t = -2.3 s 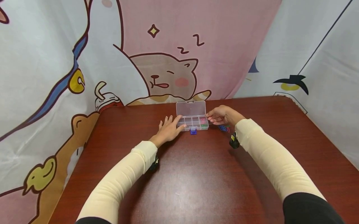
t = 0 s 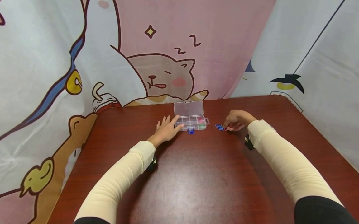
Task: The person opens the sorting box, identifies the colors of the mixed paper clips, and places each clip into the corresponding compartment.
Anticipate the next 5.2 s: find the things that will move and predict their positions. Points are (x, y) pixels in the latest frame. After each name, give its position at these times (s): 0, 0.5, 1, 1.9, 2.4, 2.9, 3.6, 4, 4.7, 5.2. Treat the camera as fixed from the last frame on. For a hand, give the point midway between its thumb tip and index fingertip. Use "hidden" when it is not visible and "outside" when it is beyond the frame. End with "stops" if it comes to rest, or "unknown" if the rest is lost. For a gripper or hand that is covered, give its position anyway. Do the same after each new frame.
pink paper clip: (226, 129) (208, 120) (202, 116) hidden hidden hidden hidden hidden hidden hidden
blue paper clip: (219, 126) (219, 126) (219, 126) (219, 126) (219, 126) (219, 126) (218, 126) (218, 125) (202, 119) (196, 122)
right hand: (229, 127) (214, 119) (207, 114) (212, 115) (222, 120) (224, 125) (224, 125) (222, 123) (206, 119) (201, 120)

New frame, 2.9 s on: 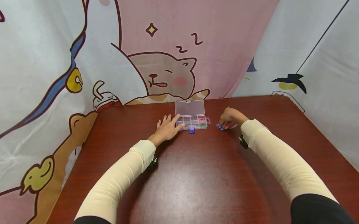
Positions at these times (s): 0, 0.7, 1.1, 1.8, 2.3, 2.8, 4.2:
blue paper clip: (219, 125) (219, 125) (219, 125) (204, 119) (197, 121) hidden hidden
right hand: (225, 125) (225, 125) (223, 123) (208, 118) (202, 119) (207, 118) (230, 125)

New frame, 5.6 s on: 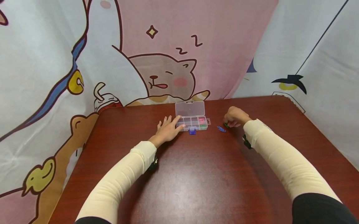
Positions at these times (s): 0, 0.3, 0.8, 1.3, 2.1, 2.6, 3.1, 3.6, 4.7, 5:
green paper clip: (225, 124) (224, 124) (215, 122) (205, 120) (206, 123) hidden hidden hidden hidden hidden
blue paper clip: (220, 128) (220, 128) (220, 128) (220, 128) (220, 128) (220, 128) (220, 128) (220, 129) (206, 122) (198, 122)
right hand: (232, 122) (230, 124) (218, 120) (209, 118) (211, 119) (216, 121) (223, 125) (224, 127) (209, 120) (204, 120)

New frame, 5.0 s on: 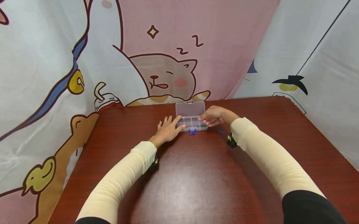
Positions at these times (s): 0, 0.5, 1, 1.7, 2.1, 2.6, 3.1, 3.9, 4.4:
blue paper clip: (221, 132) (221, 132) (221, 132) (221, 132) (222, 132) (221, 132) (221, 131) (205, 124) (197, 123)
right hand: (205, 121) (204, 120) (207, 121) (219, 125) (225, 131) (226, 131) (226, 131) (207, 122) (204, 120)

